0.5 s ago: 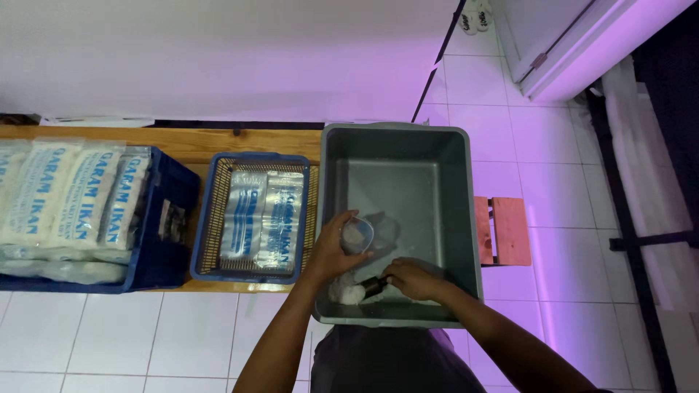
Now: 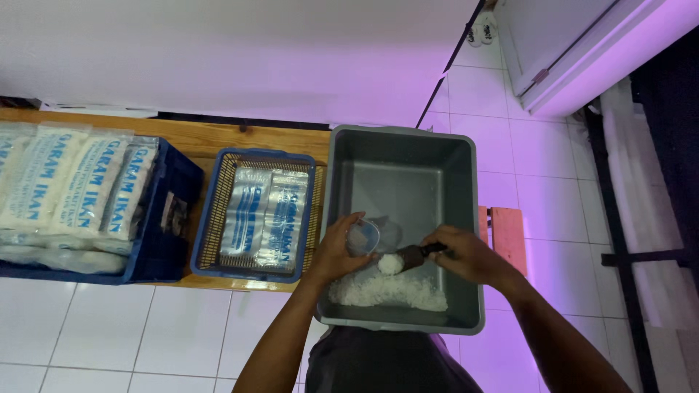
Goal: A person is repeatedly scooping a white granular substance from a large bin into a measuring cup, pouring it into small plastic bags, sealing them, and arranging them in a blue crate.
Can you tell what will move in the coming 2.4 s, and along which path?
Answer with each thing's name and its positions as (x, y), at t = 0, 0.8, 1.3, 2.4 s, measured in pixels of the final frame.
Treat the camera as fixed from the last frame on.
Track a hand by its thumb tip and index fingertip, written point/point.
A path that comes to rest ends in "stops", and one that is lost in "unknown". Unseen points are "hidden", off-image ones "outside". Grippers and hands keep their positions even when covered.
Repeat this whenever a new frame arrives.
small black scoop: (408, 258) (421, 231) hidden (389, 222)
right hand: (432, 256)/(424, 250) (444, 238)/(444, 227) (357, 275)/(354, 269) (416, 220)/(410, 212)

